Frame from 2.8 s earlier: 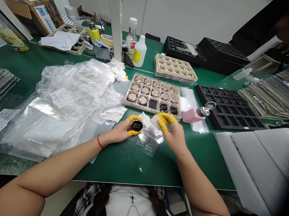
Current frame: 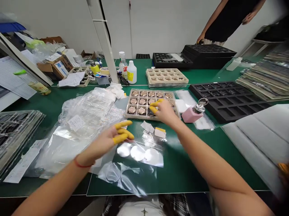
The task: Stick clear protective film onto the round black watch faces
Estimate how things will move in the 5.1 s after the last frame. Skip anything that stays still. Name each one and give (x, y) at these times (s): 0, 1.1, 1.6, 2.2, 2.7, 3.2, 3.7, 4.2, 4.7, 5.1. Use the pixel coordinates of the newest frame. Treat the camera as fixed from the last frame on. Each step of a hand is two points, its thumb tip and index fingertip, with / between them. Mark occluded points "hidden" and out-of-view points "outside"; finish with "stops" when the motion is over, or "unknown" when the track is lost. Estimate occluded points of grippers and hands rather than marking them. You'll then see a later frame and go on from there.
round black watch face: (142, 110) (142, 146) (143, 140) (138, 137) (138, 137) (135, 132) (132, 131) (135, 132) (142, 143) (141, 143)
small white wiping cloth: (147, 127) (147, 127) (146, 126) (140, 133) (137, 140) (142, 129) stops
clear protective film sheet: (147, 150) (147, 150) (147, 150) (147, 150) (147, 150) (147, 150) (150, 141) (146, 149) stops
left hand: (128, 134)/(130, 124) (148, 155)/(150, 140) (148, 148)/(146, 134) (143, 144)/(142, 133) (143, 144)/(142, 132) (140, 139)/(136, 127) (136, 137)/(133, 126) (141, 139)/(138, 128) (147, 149)/(146, 135) (146, 149)/(145, 136)

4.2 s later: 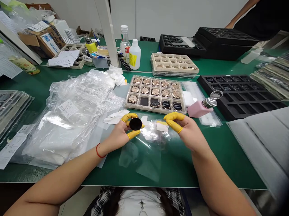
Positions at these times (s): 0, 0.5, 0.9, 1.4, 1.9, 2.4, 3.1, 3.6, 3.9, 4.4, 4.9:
round black watch face: (135, 124) (143, 136) (142, 135) (142, 135) (141, 133) (140, 134) (142, 132) (143, 101) stops
round black watch face: (133, 99) (133, 99) (133, 99) (133, 99) (133, 99) (133, 99) (133, 99) (133, 99) (132, 99) (136, 129) (138, 130)
small white scraper card with yellow edge: (162, 127) (162, 127) (162, 127) (162, 127) (161, 125) (142, 128) (160, 124) (162, 124) (163, 123) stops
left hand: (141, 132)/(138, 119) (147, 143)/(147, 128) (147, 143)/(146, 128) (148, 143)/(146, 129) (148, 142)/(145, 127) (145, 142)/(146, 129) (147, 142)/(146, 125) (144, 138)/(147, 128) (144, 135)/(146, 130) (143, 137)/(144, 118) (142, 139)/(143, 123)
right hand: (164, 122)/(165, 124) (145, 131)/(147, 134) (146, 131)/(146, 134) (146, 130)/(147, 133) (163, 126)/(163, 126) (147, 131)/(143, 132) (157, 124)/(155, 118) (142, 96)/(141, 97) (131, 100)/(133, 96) (144, 131)/(137, 132) (157, 124)/(154, 122)

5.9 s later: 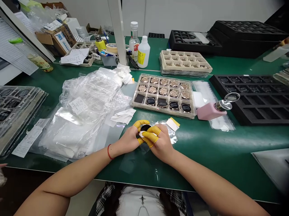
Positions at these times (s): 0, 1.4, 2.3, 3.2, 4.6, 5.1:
round black watch face: (145, 129) (149, 134) (149, 134) (146, 132) stops
small white wiping cloth: (142, 134) (154, 120) stops
small white scraper card with yellow edge: (173, 124) (173, 124) (173, 124) (168, 127) (143, 141) (149, 136)
left hand: (148, 138)/(149, 124) (154, 142)/(154, 126) (154, 142)/(154, 127) (151, 140)/(149, 125) (149, 140)/(150, 126) (150, 141)/(151, 127)
right hand: (147, 134)/(143, 133) (153, 130)/(153, 131) (153, 130)/(153, 131) (169, 127)/(167, 126) (155, 141)/(146, 141) (159, 137)/(149, 134)

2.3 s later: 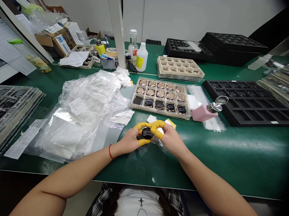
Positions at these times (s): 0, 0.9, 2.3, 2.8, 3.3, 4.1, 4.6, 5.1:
small white scraper card with yellow edge: (171, 124) (166, 126) (143, 139) (149, 134) (149, 134) (155, 130) (144, 134) (151, 127)
right hand: (151, 129)/(151, 131) (166, 127)/(164, 126) (153, 140)/(145, 140) (157, 136)/(148, 133) (155, 136)/(147, 133) (160, 134)/(156, 132) (150, 139)/(145, 136) (155, 130)/(150, 128)

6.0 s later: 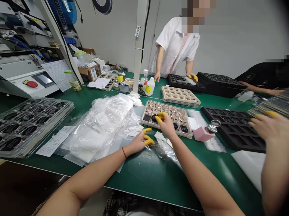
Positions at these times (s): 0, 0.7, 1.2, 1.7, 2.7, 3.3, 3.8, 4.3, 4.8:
round black watch face: (155, 119) (147, 118) stops
round black watch face: (149, 110) (149, 110) (154, 143) (156, 147) (150, 142) (154, 142) (152, 137) stops
small white wiping cloth: (159, 137) (159, 137) (159, 137) (159, 137) (150, 139) (154, 136) (159, 133) stops
left hand: (155, 142)/(153, 131) (157, 144)/(156, 137) (160, 152)/(159, 133) (159, 155)/(161, 138) (156, 149)/(158, 140) (157, 148)/(157, 138) (155, 143)/(153, 132) (155, 142)/(152, 132) (159, 145)/(155, 134)
right hand: (154, 119)/(154, 117) (150, 111)/(149, 109) (159, 142)/(155, 140) (157, 146)/(154, 144) (153, 142)/(150, 142) (156, 139)/(153, 138) (165, 135)/(162, 131) (157, 141)/(156, 140) (162, 139)/(163, 141)

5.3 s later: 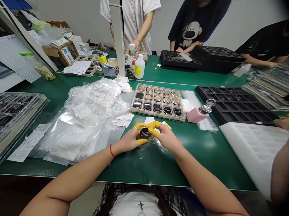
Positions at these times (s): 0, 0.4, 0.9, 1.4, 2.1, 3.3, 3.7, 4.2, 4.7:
round black watch face: (145, 133) (145, 133) (145, 134) (145, 133) (143, 131) (141, 128) (142, 134) (143, 132) (144, 112)
small white scraper card with yellow edge: (167, 125) (167, 125) (167, 125) (167, 125) (150, 127) (142, 135) (143, 130) (158, 124) hidden
left hand: (150, 140)/(149, 128) (150, 141)/(149, 128) (150, 141)/(150, 129) (150, 140)/(149, 128) (149, 138)/(148, 126) (145, 136)/(145, 124) (147, 140)/(148, 130) (148, 140)/(148, 127) (144, 130)/(143, 117)
right hand: (149, 130)/(147, 130) (149, 130)/(148, 130) (149, 130)/(148, 131) (150, 129)/(148, 130) (154, 129)/(151, 127) (151, 135)/(144, 135) (148, 132)/(144, 130) (162, 124)/(159, 120) (146, 111)/(145, 104)

